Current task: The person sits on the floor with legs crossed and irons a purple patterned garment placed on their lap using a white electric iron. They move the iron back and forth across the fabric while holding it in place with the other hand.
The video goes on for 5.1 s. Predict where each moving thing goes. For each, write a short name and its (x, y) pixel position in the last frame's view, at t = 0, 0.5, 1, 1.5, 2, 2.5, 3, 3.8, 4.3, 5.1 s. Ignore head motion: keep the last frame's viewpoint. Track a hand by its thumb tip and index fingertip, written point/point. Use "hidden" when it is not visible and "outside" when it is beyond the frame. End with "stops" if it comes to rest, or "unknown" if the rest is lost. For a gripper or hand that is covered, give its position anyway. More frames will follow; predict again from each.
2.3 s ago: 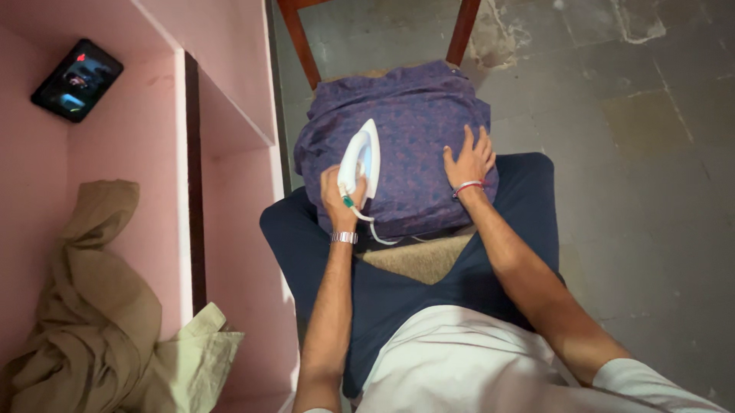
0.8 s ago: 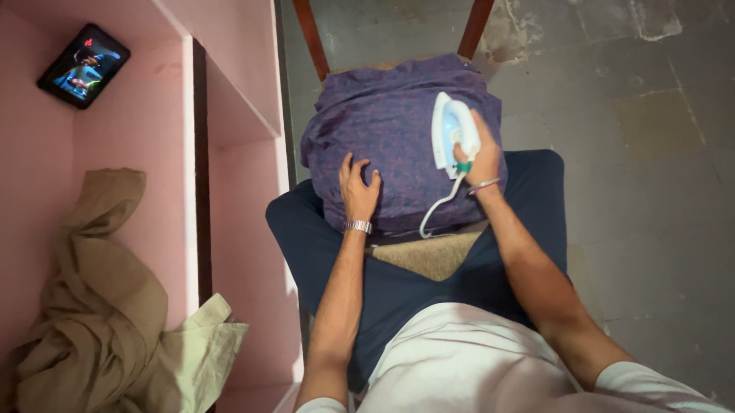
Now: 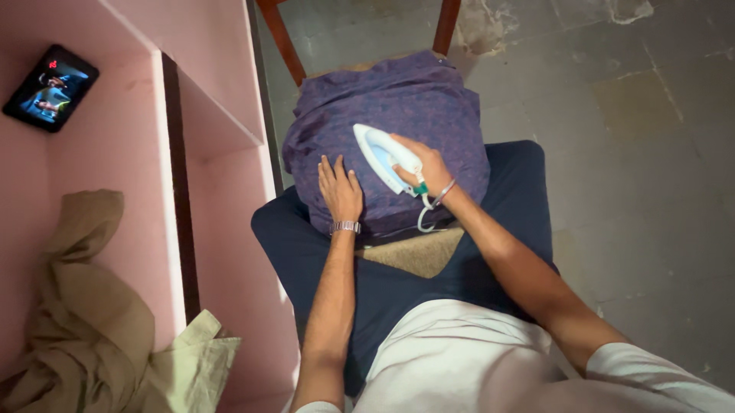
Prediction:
white and blue electric iron: (386, 157) (414, 132) (440, 127) (401, 152) (453, 122) (403, 149) (414, 136) (435, 131) (381, 162) (465, 122)
right hand: (397, 167)/(395, 135) (426, 139)/(430, 110) (448, 134)/(457, 104) (412, 158)/(414, 130) (458, 126)/(471, 101) (415, 157)/(416, 128) (423, 137)/(430, 112) (441, 138)/(450, 110) (394, 171)/(391, 141) (468, 125)/(488, 101)

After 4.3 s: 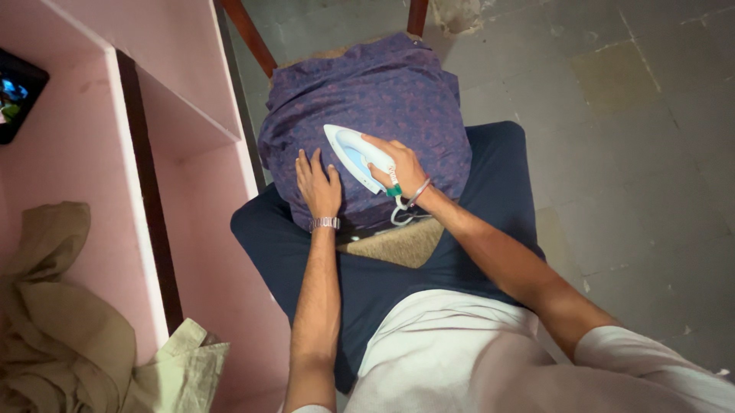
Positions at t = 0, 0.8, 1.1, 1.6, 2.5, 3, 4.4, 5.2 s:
white and blue electric iron: (358, 157) (441, 111) (436, 120) (369, 147) (429, 118) (410, 132) (367, 174) (407, 151)
left hand: (332, 167)/(316, 149) (333, 167)/(317, 149) (333, 167)/(316, 149) (323, 168)/(314, 150) (326, 169)/(312, 152) (327, 170)/(313, 153) (360, 169)/(334, 144) (320, 170)/(306, 158)
right hand: (372, 166)/(366, 135) (444, 114)/(462, 89) (439, 126)/(456, 98) (381, 163)/(381, 130) (440, 126)/(448, 97) (421, 137)/(425, 107) (402, 189)/(381, 158) (413, 164)/(417, 162)

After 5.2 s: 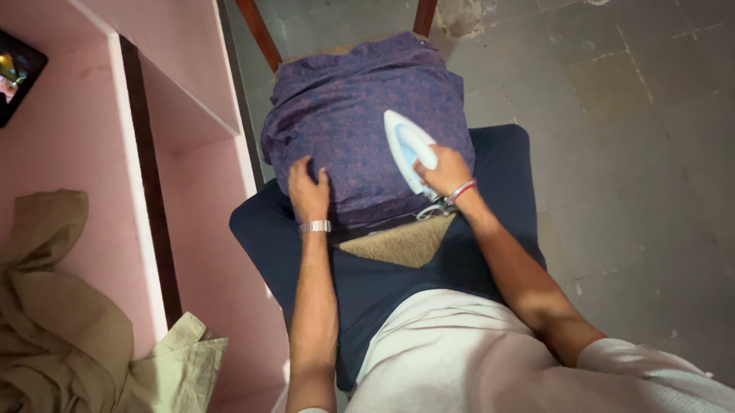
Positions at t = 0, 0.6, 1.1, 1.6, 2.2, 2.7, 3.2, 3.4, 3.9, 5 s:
white and blue electric iron: (411, 151) (462, 93) (466, 103) (467, 103) (470, 98) (447, 31) (446, 32) (453, 42) (395, 159) (389, 148)
purple patterned garment: (367, 132) (362, 137) (356, 139) (361, 139) (364, 140) (359, 127) (360, 117) (365, 121) (360, 128) (367, 131)
left hand: (322, 169)/(308, 156) (308, 173)/(293, 176) (295, 171)/(292, 177) (301, 171)/(281, 165) (289, 167)/(284, 167) (256, 107)/(248, 108) (345, 159)/(328, 145) (374, 192)/(367, 173) (363, 200)/(356, 203) (336, 159)/(317, 145)
right hand: (417, 165)/(421, 162) (449, 118)/(454, 110) (443, 131)/(454, 117) (444, 125)/(458, 114) (451, 120)/(464, 109) (439, 51)/(448, 40) (448, 48)/(454, 33) (455, 54)/(462, 42) (400, 159)/(404, 142) (376, 148)/(403, 135)

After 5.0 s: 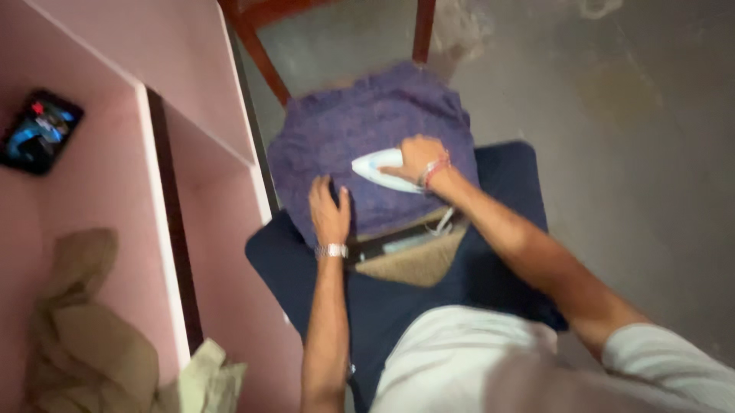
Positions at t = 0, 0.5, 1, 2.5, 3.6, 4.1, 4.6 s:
white and blue electric iron: (393, 170) (393, 196) (400, 146) (392, 158) (382, 161) (386, 198) (377, 190)
left hand: (341, 185)/(322, 172) (345, 187)/(311, 180) stops
right hand: (379, 171)/(406, 157) (376, 197)/(405, 189) (379, 133)/(412, 132) (374, 149)/(406, 146) (363, 155)/(394, 150) (372, 209)/(395, 194) (365, 187)/(380, 147)

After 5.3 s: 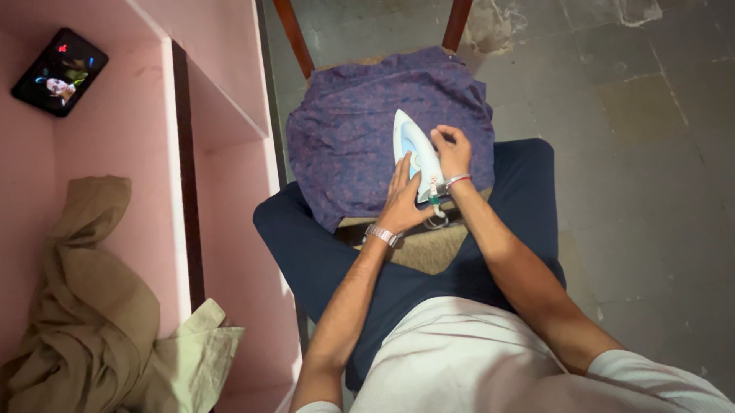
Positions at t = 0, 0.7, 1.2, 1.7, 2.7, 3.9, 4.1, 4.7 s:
white and blue electric iron: (416, 154) (414, 149) (340, 140) (387, 146) (356, 143) (344, 146) (371, 147) (361, 141)
left hand: (432, 205)/(424, 168) (430, 182)/(415, 158) (348, 157)/(333, 141) (392, 172)/(377, 151) (361, 164)/(345, 146) (347, 165)/(337, 152) (378, 168)/(359, 152) (368, 155)/(349, 144)
right hand: (434, 133)/(438, 128) (434, 133)/(461, 113) stops

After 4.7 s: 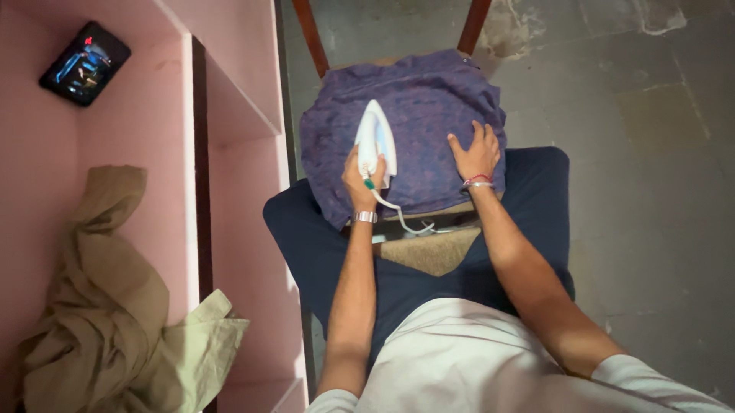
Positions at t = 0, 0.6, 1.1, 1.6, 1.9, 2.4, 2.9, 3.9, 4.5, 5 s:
white and blue electric iron: (376, 142) (398, 154) (343, 146) (371, 153) (395, 156) (340, 155) (423, 168) (377, 156) (386, 132) (399, 163)
left hand: (381, 157)/(362, 145) (402, 173)/(393, 158) (346, 155)/(335, 150) (371, 171)/(358, 157) (394, 176)/(384, 157) (344, 168)/(331, 158) (426, 194)/(417, 175) (385, 177)/(366, 161) (392, 149)/(379, 132) (399, 182)/(391, 162)

